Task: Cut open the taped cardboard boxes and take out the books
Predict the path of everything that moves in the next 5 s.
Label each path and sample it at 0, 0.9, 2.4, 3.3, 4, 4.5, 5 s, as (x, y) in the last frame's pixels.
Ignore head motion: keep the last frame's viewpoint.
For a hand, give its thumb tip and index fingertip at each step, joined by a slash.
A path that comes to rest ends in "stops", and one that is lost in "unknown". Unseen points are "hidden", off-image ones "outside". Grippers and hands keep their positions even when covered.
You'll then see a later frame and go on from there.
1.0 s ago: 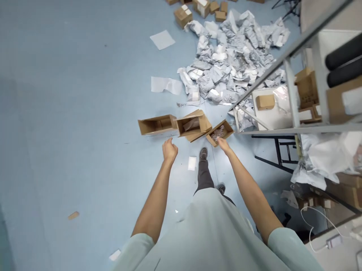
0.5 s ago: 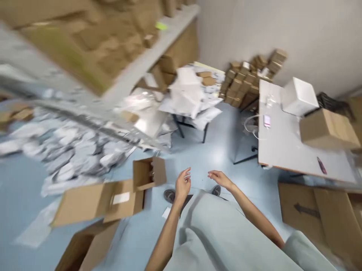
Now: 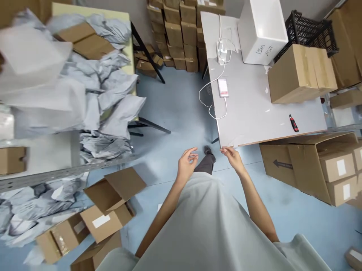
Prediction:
small taped cardboard box: hidden hidden hidden (352, 58) (334, 70) outside (345, 98)
left hand: (196, 157)/(197, 149) (225, 119)/(225, 121) (226, 126)/(227, 133) (304, 95)/(298, 100) (330, 86)/(314, 84) (339, 97)/(331, 92) (312, 98)/(311, 96)
right hand: (223, 150)/(220, 150) (238, 113)/(239, 114) (237, 120)/(238, 118) (326, 102)/(325, 104) (318, 83)/(321, 83) (351, 102)/(348, 101) (324, 119)/(320, 116)

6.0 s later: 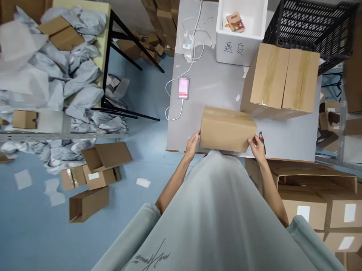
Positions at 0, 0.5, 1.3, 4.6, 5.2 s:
left hand: (198, 133)/(202, 131) (201, 129)/(200, 126) (199, 135)/(200, 133) (205, 124)/(211, 130) (211, 132)/(210, 129)
right hand: (247, 139)/(247, 133) (248, 129)/(244, 128) (248, 137)/(247, 138) (247, 137)/(253, 128) (245, 135)/(242, 126)

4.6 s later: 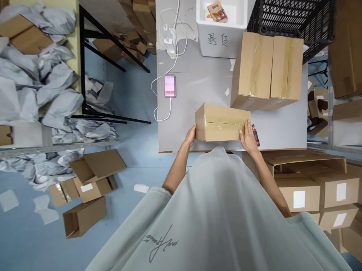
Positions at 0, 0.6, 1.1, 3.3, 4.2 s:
small taped cardboard box: (223, 123) (217, 125) (215, 125) (209, 108) (208, 112)
left hand: (196, 121)/(202, 127) (201, 128)/(201, 125) (189, 119)/(193, 121) (188, 117)/(190, 111) (190, 110)/(189, 102)
right hand: (239, 130)/(244, 120) (236, 128)/(233, 119) (234, 119)/(232, 116) (230, 116)/(228, 108) (220, 115)/(224, 106)

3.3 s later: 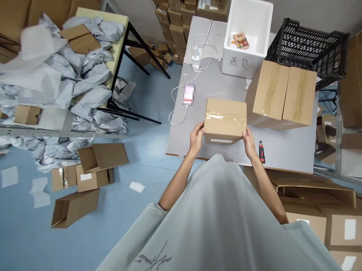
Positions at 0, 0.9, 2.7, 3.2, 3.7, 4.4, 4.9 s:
small taped cardboard box: (225, 120) (223, 124) (230, 130) (223, 138) stops
tall taped cardboard box: (268, 93) (268, 93) (268, 93) (268, 93) (268, 93) (293, 101) (294, 93)
tall taped cardboard box: (299, 97) (299, 97) (299, 97) (299, 97) (299, 97) (334, 106) (332, 96)
left hand: (204, 126)/(206, 120) (208, 121)/(206, 112) (204, 120)/(211, 124) (204, 134)/(204, 135) (236, 113)/(229, 105) (289, 111)/(278, 106) (257, 113)/(245, 107)
right hand: (243, 131)/(241, 123) (234, 128)/(238, 120) (258, 135)/(252, 134) (246, 142)/(246, 140) (291, 140)/(296, 139) (323, 124)/(315, 125) (272, 140)/(274, 140)

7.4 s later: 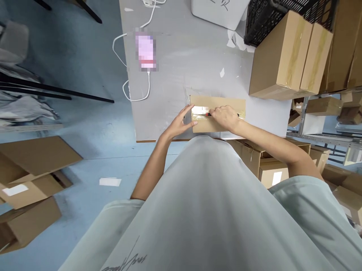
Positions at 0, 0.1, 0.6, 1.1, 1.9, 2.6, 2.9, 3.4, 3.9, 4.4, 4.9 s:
small taped cardboard box: (218, 114) (218, 114) (217, 113) (218, 114) (232, 113) (236, 112) stops
red and black utility knife: (214, 114) (220, 115) (255, 114) (256, 115) (252, 107) (227, 122) (226, 123) (225, 125) (236, 139) (262, 118) (259, 116)
left hand: (198, 123)/(194, 105) (198, 122)/(194, 105) (200, 120)/(190, 104) (203, 107)/(191, 99) unknown
right hand: (218, 113)/(213, 114) (224, 113)/(220, 115) (253, 115)/(250, 116) (250, 111)/(253, 117) (253, 111)/(254, 101) (227, 126)/(225, 117) (226, 127)/(225, 118) (226, 131)/(226, 128) (237, 142)/(235, 134) (257, 118)/(255, 124) (261, 119)/(255, 112)

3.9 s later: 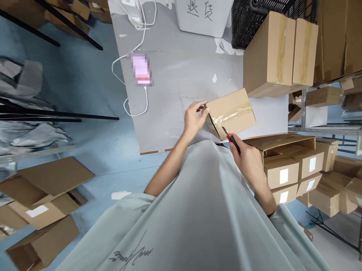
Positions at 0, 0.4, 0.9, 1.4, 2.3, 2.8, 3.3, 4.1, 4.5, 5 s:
small taped cardboard box: (231, 114) (230, 112) (229, 113) (225, 114) (229, 115) (204, 122) (225, 116) (222, 116) (222, 115) (226, 115)
red and black utility knife: (232, 141) (257, 116) (253, 115) (248, 112) (261, 112) (232, 110) (253, 110) (216, 118) (213, 118) (236, 113)
left hand: (208, 108)/(208, 102) (242, 107)/(239, 96) (243, 109)/(242, 101) (238, 109)/(239, 101) (221, 114)/(209, 99) (170, 125)/(164, 119) unknown
right hand: (232, 143)/(231, 135) (251, 116)/(251, 123) (255, 117)/(249, 111) (251, 119)/(247, 113) (256, 112)/(254, 121) (231, 111)/(230, 117) (250, 112)/(250, 112) (214, 121)/(217, 118) (216, 119)/(214, 118) (238, 114)/(233, 115)

